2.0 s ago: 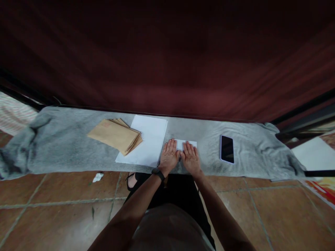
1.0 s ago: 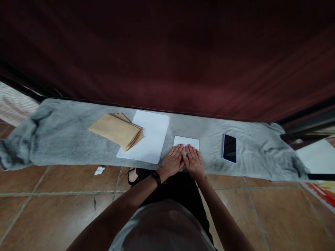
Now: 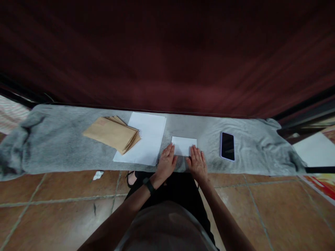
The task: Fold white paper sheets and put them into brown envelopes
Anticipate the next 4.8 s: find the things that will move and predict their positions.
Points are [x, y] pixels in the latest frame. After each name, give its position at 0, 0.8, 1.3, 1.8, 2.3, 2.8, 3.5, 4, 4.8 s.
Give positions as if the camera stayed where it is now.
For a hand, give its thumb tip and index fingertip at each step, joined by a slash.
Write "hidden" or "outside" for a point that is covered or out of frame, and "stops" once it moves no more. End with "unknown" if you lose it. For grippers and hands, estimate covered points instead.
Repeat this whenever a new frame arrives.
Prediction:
left hand: [176, 157]/[175, 146] [180, 157]/[177, 145] [174, 150]/[175, 141] [174, 149]/[175, 142] [182, 148]/[181, 146] unknown
right hand: [188, 159]/[191, 148] [186, 157]/[186, 147] [186, 157]/[187, 147] [185, 157]/[187, 147] [188, 156]/[186, 145] [192, 159]/[184, 153] [197, 162]/[190, 156] [202, 158]/[195, 153] [203, 158]/[195, 152]

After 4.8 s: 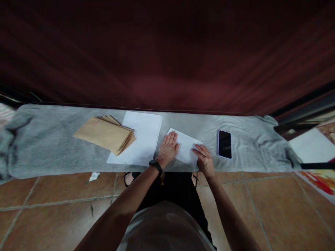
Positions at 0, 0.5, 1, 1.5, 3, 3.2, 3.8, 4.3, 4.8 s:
left hand: [179, 145]/[178, 135] [190, 151]/[192, 141] [178, 144]/[177, 134] [188, 161]/[189, 150] [183, 150]/[183, 141] [189, 151]/[191, 143] [183, 143]/[185, 136] [183, 147]/[182, 136] [176, 144]/[174, 134]
right hand: [200, 157]/[192, 151] [199, 156]/[192, 151] [199, 157]/[192, 151] [199, 156]/[192, 151] [200, 159]/[193, 150] [196, 164]/[190, 154] [182, 156]/[184, 145] [182, 152]/[186, 142] [190, 155]/[198, 146]

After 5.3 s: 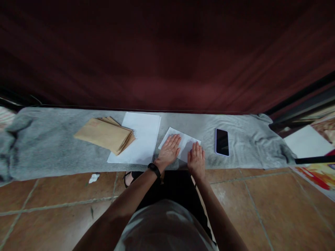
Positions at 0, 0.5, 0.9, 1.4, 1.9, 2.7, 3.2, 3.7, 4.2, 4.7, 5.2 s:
folded white paper sheet: [180, 145] [179, 145] [180, 144] [179, 145] [180, 145] [181, 144] [180, 144] [179, 123] [182, 151] [182, 150] [183, 147]
left hand: [179, 149]/[181, 139] [181, 147]/[184, 139] [177, 143]/[179, 134] [171, 144]/[169, 134] [170, 147]/[167, 137] [166, 144]/[163, 134] [164, 145]/[164, 142] [166, 131]/[166, 131] [171, 166]/[177, 164] [173, 165]/[181, 161] [174, 161]/[177, 160]
right hand: [189, 154]/[193, 144] [183, 149]/[185, 140] [183, 147]/[189, 138] [190, 150]/[197, 142] [183, 161]/[185, 150] [189, 165]/[193, 154] [190, 164]/[194, 154] [192, 157]/[197, 147] [197, 158]/[197, 148] [184, 153]/[182, 145] [198, 160]/[191, 154]

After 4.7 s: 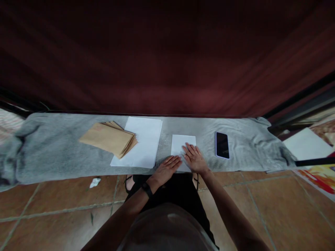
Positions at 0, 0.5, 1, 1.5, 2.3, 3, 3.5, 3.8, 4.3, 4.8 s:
left hand: [174, 168]/[182, 163] [176, 164]/[179, 163] [175, 156]/[175, 157] [173, 147]/[172, 149] [173, 145]/[171, 147] [188, 154]/[187, 144] [181, 154]/[178, 144] [180, 155]/[178, 144] [179, 155]/[178, 144] [186, 150]/[184, 140]
right hand: [185, 156]/[183, 148] [199, 162]/[192, 157] [197, 159]/[195, 161] [196, 148]/[195, 152] [184, 153]/[184, 145] [184, 156]/[183, 146] [189, 153]/[190, 144] [194, 152]/[196, 143] [182, 150]/[183, 142] [188, 150]/[189, 141]

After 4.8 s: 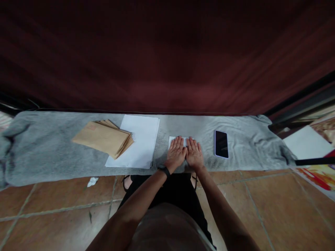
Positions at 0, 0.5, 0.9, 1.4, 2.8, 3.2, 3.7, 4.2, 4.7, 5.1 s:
folded white paper sheet: [181, 146] [181, 146] [181, 146] [181, 146] [182, 146] [181, 146] [182, 146] [181, 146] [181, 145] [180, 135]
left hand: [184, 150]/[183, 140] [177, 148]/[174, 138] [175, 149]/[172, 138] [175, 149]/[172, 138] [176, 166]/[176, 154] [173, 166]/[172, 154] [178, 152]/[179, 142] [176, 155]/[175, 145] [180, 155]/[184, 149] [181, 144]/[180, 146]
right hand: [186, 149]/[187, 140] [187, 149]/[190, 139] [190, 149]/[193, 140] [177, 156]/[179, 145] [182, 163]/[184, 152] [189, 164]/[192, 153] [182, 150]/[182, 142] [190, 150]/[193, 141] [196, 153]/[196, 147] [186, 158]/[192, 147]

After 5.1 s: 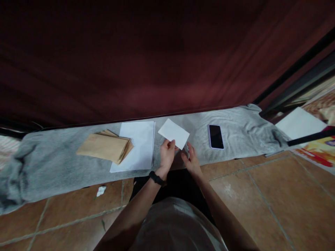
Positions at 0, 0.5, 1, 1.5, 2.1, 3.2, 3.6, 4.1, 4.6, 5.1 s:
folded white paper sheet: [174, 133] [171, 143] [176, 146] stops
left hand: [176, 142]/[176, 144] [178, 150]/[175, 153] [182, 157]/[181, 148] [179, 160]/[179, 150] [169, 160]/[167, 149] [170, 149]/[168, 140] [175, 154]/[175, 144] [173, 157]/[170, 146] [177, 163]/[178, 152] [177, 163]/[177, 152]
right hand: [183, 154]/[188, 143] [184, 146]/[181, 146] [189, 149]/[189, 146] [174, 157]/[174, 148] [183, 158]/[186, 147] [184, 148]/[187, 139] [179, 155]/[179, 144] [182, 157]/[185, 146] [177, 158]/[176, 148] [180, 159]/[180, 148]

